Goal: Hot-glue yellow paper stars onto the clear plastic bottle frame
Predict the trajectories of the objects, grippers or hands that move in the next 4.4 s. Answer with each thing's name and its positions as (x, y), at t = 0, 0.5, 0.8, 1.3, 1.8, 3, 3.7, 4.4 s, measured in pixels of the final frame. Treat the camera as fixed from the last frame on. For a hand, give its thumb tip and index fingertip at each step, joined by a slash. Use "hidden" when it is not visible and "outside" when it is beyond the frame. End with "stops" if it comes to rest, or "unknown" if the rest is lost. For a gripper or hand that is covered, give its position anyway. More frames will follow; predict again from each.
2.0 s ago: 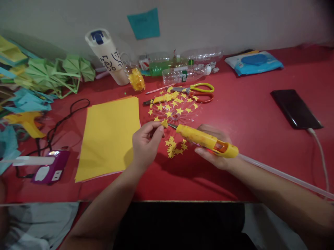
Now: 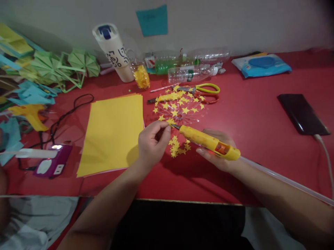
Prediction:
yellow hot glue gun: (208, 141) (208, 141) (207, 141) (207, 141) (213, 138) (200, 126) (202, 126) (196, 124)
left hand: (168, 127)/(171, 134) (168, 127)/(171, 134) (168, 127)/(171, 134) (168, 128)/(172, 134) (183, 143)/(182, 143) (182, 129)/(177, 122) (180, 127)/(178, 126) (179, 126)/(180, 125)
right hand: (192, 147)/(208, 155) (192, 147)/(208, 154) (192, 147)/(208, 155) (193, 145)/(205, 152) (195, 139)/(200, 144) (184, 130)/(193, 134) (187, 128)/(191, 130) (184, 126)/(189, 128)

